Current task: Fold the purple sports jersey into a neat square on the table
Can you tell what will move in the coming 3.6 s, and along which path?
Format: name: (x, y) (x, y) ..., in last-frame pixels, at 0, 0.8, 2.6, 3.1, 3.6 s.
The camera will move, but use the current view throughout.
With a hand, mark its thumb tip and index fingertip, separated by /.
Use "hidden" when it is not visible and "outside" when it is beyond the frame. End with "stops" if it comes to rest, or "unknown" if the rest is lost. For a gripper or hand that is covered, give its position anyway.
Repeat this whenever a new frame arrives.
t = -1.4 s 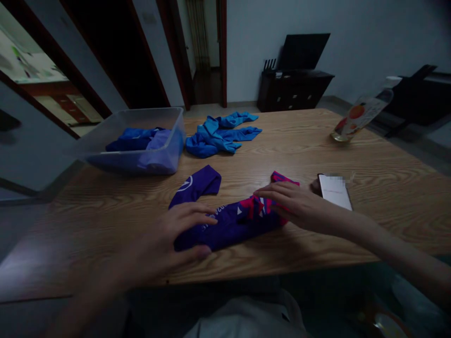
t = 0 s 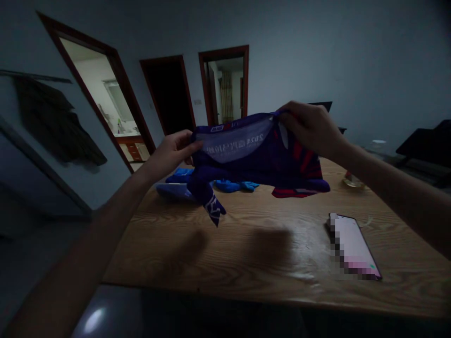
purple sports jersey: (250, 161) (184, 153) (287, 184) (252, 223) (257, 221)
left hand: (208, 142)/(201, 147) (113, 124)/(114, 137) outside/(184, 26) (234, 152)/(229, 153) (242, 163)/(240, 159)
right hand: (278, 116)/(276, 123) (207, 97)/(217, 107) unknown

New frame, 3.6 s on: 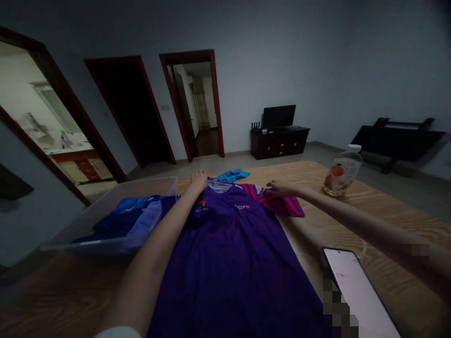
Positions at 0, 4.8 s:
left hand: (211, 180)/(209, 175) (174, 186)/(176, 189)

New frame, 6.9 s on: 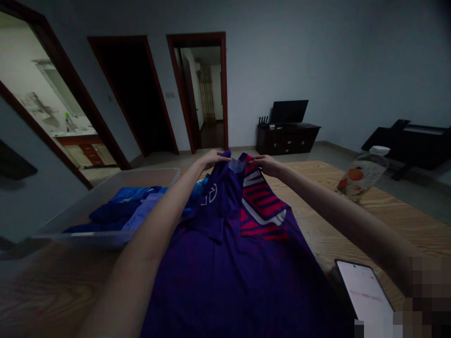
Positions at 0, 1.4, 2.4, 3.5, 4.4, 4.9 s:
purple sports jersey: (236, 253) (238, 293) (246, 299) (223, 321) outside outside
left hand: (233, 162)/(231, 162) outside (184, 231)/(186, 215) (140, 271)/(145, 261) unknown
right hand: (248, 165)/(247, 163) outside (296, 230)/(294, 230) (289, 222)/(286, 219) (300, 284)/(291, 287) (319, 287)/(306, 286)

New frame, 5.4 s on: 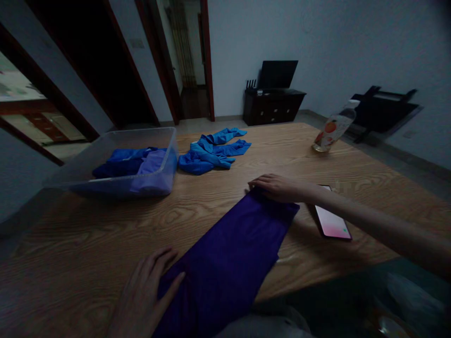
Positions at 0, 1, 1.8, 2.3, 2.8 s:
purple sports jersey: (229, 258) (236, 203) (197, 220) (202, 219) (180, 222)
left hand: (175, 274)/(175, 258) (210, 241)/(211, 217) (168, 220)/(162, 204) (205, 242)/(208, 221) (160, 241)/(164, 224)
right hand: (263, 193)/(250, 186) (271, 161)/(269, 165) (187, 248)/(182, 246) (228, 216)/(236, 221) (179, 248)/(169, 236)

